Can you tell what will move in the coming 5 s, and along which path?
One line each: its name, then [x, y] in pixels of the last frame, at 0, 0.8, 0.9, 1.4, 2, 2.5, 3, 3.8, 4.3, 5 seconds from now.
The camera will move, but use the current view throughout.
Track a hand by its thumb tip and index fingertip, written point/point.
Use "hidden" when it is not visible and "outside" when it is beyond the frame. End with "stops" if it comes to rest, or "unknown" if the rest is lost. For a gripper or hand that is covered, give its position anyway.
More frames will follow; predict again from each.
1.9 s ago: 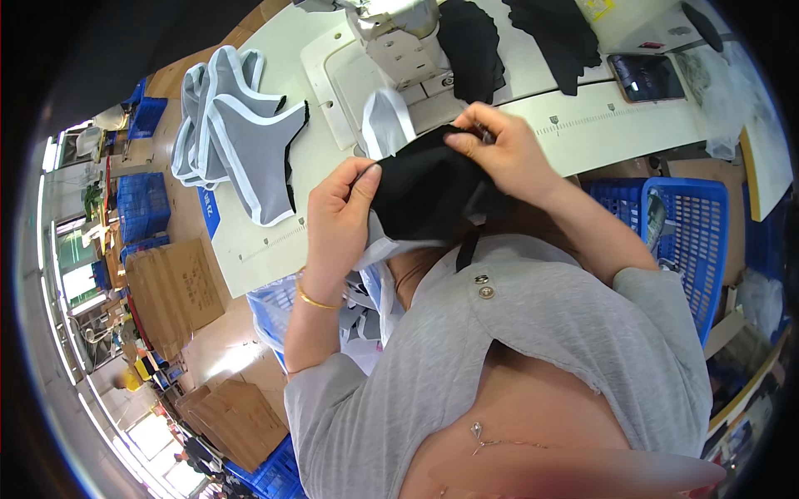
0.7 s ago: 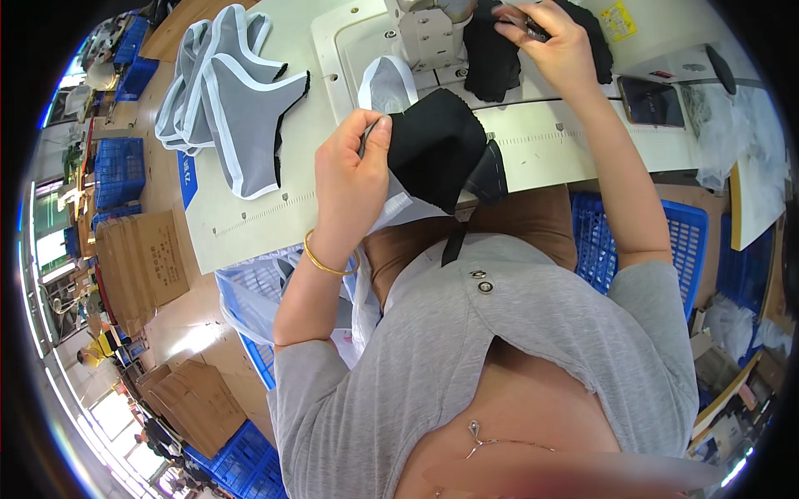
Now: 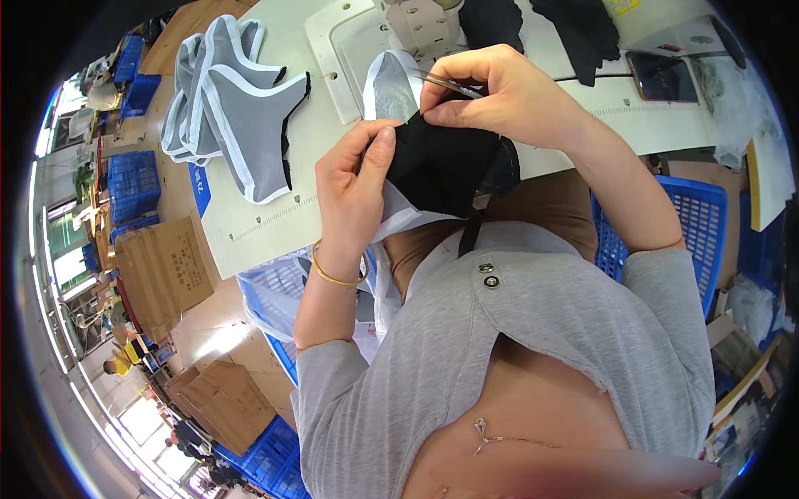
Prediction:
grey and black shoe upper with white trim: [409, 168] [416, 151] [415, 150] [413, 153] [310, 78] [308, 55] [290, 63] outside outside [328, 7]
metal thread snips: [452, 85] [489, 82] [490, 83] [491, 77] [481, 34] [484, 4] [470, 4] [484, 20] [473, 13] [481, 37]
small black fabric piece: [447, 162] [445, 157] [444, 156] [439, 160] [365, 63] [358, 33] [326, 41] outside outside outside
left hand: [391, 131]/[400, 130] [399, 151]/[394, 146] [398, 153]/[393, 146] [390, 151]/[387, 147] outside outside outside [384, 54]/[394, 19] [370, 35]/outside [253, 1]/outside
right hand: [434, 117]/[433, 109] [457, 116]/[461, 110] [456, 116]/[464, 112] [454, 109]/[464, 108] [423, 57]/[428, 61] [423, 18]/[422, 26] [403, 19]/[405, 22] [429, 36]/[400, 22] [423, 39]/[385, 4] [438, 43]/[400, 15]

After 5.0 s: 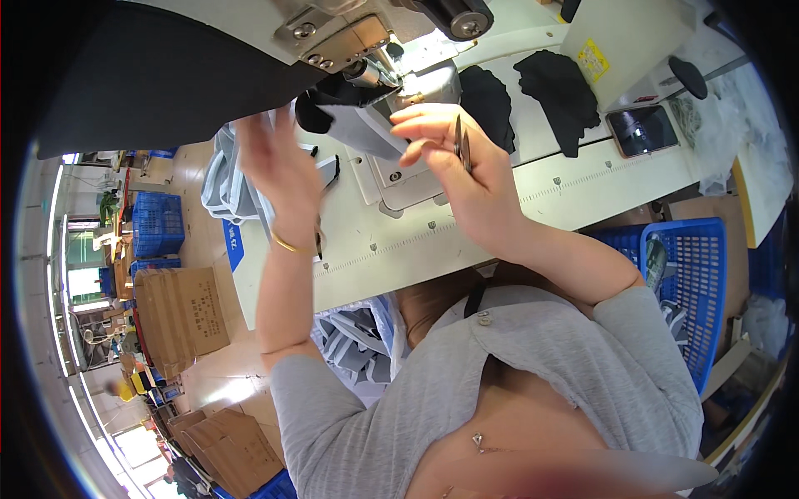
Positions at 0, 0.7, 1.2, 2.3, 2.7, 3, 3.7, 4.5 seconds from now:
grey and black shoe upper with white trim: [350, 115] [322, 192] [440, 261] [434, 261] [437, 270] [441, 261] [447, 259] [432, 247]
metal thread snips: [462, 145] [437, 173] [424, 187] [477, 208] [468, 259] [476, 229] [483, 221] [481, 200]
small black fabric piece: [343, 91] [300, 162] [431, 232] [425, 179] [416, 245] [422, 241] [426, 242] [410, 203]
left hand: [291, 105]/[289, 81] [290, 129]/[283, 133] [408, 231]/[385, 246] [402, 208]/[407, 197] [398, 209]/[407, 214] [407, 224]/[401, 222] [401, 223]/[399, 215] [388, 173]/[390, 169]
right hand: [431, 153]/[402, 133] [450, 186]/[418, 187] [409, 205]/[392, 192] [445, 216]/[446, 208] [461, 238]/[438, 236] [472, 226]/[458, 210] [458, 233]/[453, 217] [451, 210]/[450, 191]

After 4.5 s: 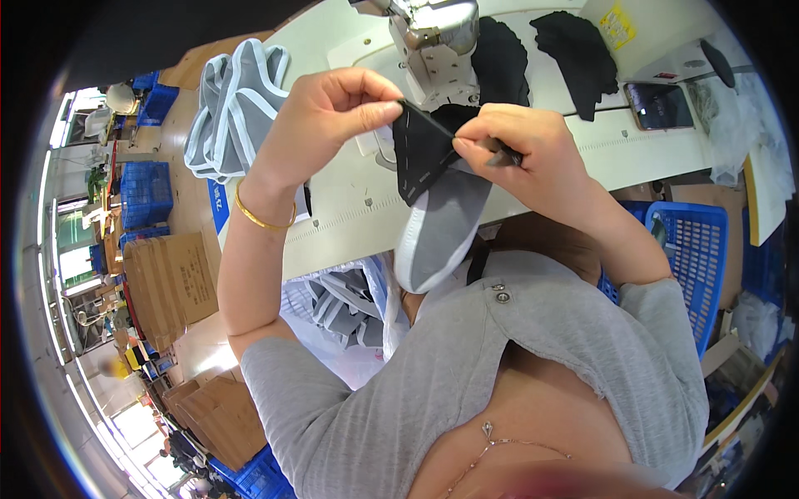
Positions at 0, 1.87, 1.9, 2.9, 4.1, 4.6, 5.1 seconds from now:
grey and black shoe upper with white trim: [443, 200] [392, 132] [393, 132] [397, 89] [434, 98] stops
metal thread snips: [502, 152] [486, 62] [486, 61] [494, 63] [487, 59] [487, 43] [482, 40]
small black fabric piece: [421, 150] [385, 69] [386, 69] [393, 33] hidden hidden hidden
left hand: [397, 114]/[399, 111] [379, 48]/[366, 60] [378, 48]/[365, 59] [288, 75]/[289, 47] [400, 63]/[415, 33] [403, 69]/[411, 35] [396, 70]/[410, 37]
right hand: [467, 160]/[468, 139] [438, 61]/[457, 78] [438, 59]/[467, 82] [452, 65]/[450, 69] [446, 58]/[468, 83] [445, 49]/[447, 69] [444, 51]/[445, 69]

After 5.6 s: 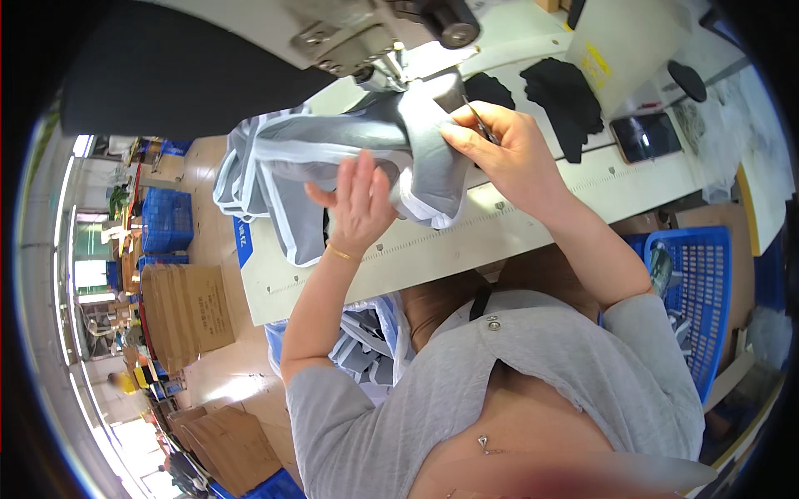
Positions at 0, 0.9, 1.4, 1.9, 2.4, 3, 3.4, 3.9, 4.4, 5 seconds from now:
grey and black shoe upper with white trim: [387, 143] [427, 256] [432, 277] [459, 254] [473, 252] [443, 272] [447, 271] [448, 266] [421, 249] [348, 152]
metal thread snips: [481, 124] [467, 229] [485, 211] [515, 179] [529, 172] [504, 225] [484, 216] [478, 217] [490, 201] [466, 108]
left hand: [396, 185]/[384, 168] [397, 212]/[387, 205] [462, 253]/[458, 215] [457, 227]/[445, 235] [466, 231]/[460, 231] [449, 239]/[454, 240] [459, 234]/[452, 231] [459, 236]/[443, 227] [415, 209]/[414, 205] [380, 92]/[388, 91]
right hand: [450, 132]/[456, 140] [465, 250]/[457, 226] [474, 236]/[455, 218] [505, 194]/[496, 184] [507, 194]/[501, 183] [487, 234]/[467, 233] [471, 222]/[471, 211] [486, 219]/[490, 207] [480, 210]/[471, 199] [425, 117]/[419, 126]

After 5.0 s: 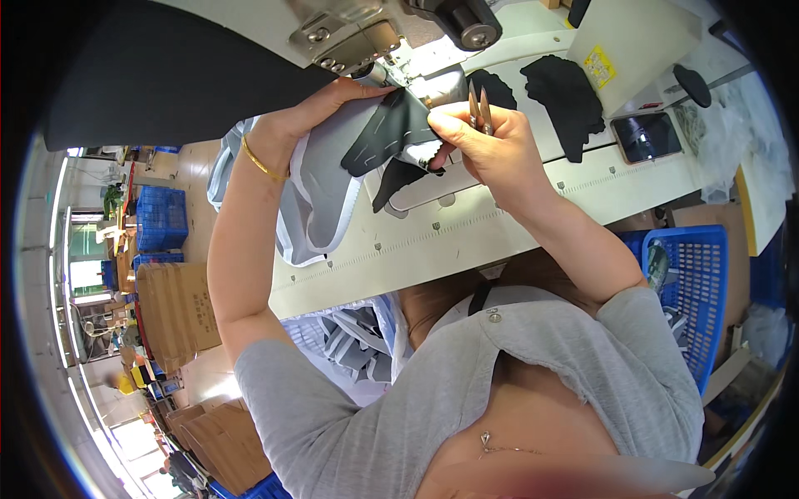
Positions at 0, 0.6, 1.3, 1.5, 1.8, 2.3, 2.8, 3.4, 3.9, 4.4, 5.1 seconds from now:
grey and black shoe upper with white trim: [350, 156] [320, 147] [324, 117] [320, 111] [319, 101] [324, 94] [337, 89] [367, 107] [434, 269] [454, 277] [455, 264]
metal thread snips: [479, 111] [457, 114] [469, 114] [462, 105] [460, 105] [453, 126] [447, 125] [453, 193] [440, 214] [442, 215] [455, 205]
left hand: [382, 90]/[390, 89] [278, 42]/[279, 31] [416, 157]/[413, 125] [406, 148]/[410, 120] [398, 134]/[405, 104] [391, 138]/[402, 103] [393, 132]/[391, 98] [358, 111]/[352, 87] [377, 212]/[393, 214] [413, 207]/[429, 221] [392, 189]/[410, 204]
right hand: [436, 120]/[428, 128] [411, 130]/[408, 145] [425, 122]/[416, 129] [420, 118]/[411, 130] [424, 118]/[409, 130] [419, 136]/[391, 127] [417, 138]/[393, 135] [446, 182]/[420, 187] [436, 233]/[451, 202] [442, 231]/[462, 206] [461, 227]/[472, 208]

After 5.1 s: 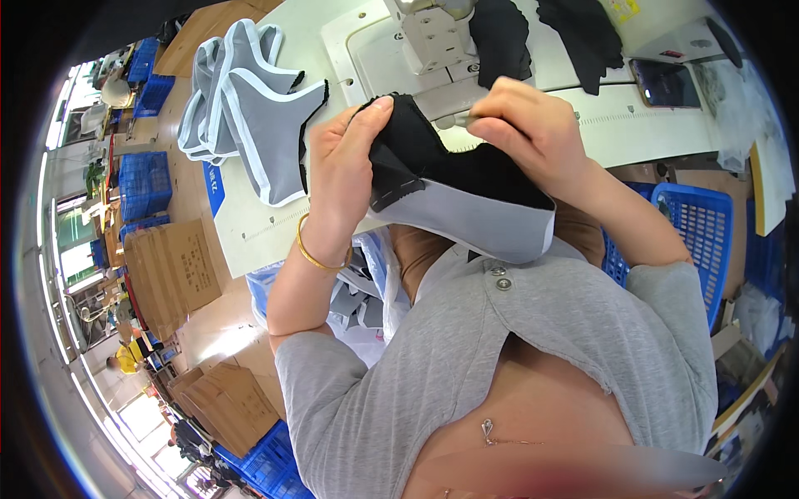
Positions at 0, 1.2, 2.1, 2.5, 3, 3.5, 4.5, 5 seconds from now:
grey and black shoe upper with white trim: [456, 193] [440, 180] [425, 203] [331, 299] [331, 299] [331, 299] hidden hidden
metal thread snips: [459, 120] [452, 128] [512, 120] [486, 156] [514, 150] [498, 161] [573, 48] [611, 40]
grey and black shoe upper with white trim: [272, 128] [272, 128] [272, 128] [272, 128] [292, 129] [438, 188] [471, 170] [477, 171]
small black fabric piece: [583, 35] [583, 35] [583, 35] [583, 35] [583, 35] [583, 35] [571, 28] [587, 54]
left hand: [381, 100]/[403, 119] [392, 104]/[392, 99] [325, 192]/[326, 168] [285, 290]/[277, 285] [322, 106]/[318, 107] [377, 171]/[375, 161] [427, 100]/[435, 114] [422, 100]/[435, 107]
right hand: [467, 146]/[480, 124] [455, 149]/[457, 122] [517, 126]/[488, 116] [455, 162]/[440, 148] [476, 149]/[471, 144] [479, 176]/[465, 163] [580, 54]/[581, 42] [590, 40]/[598, 23]

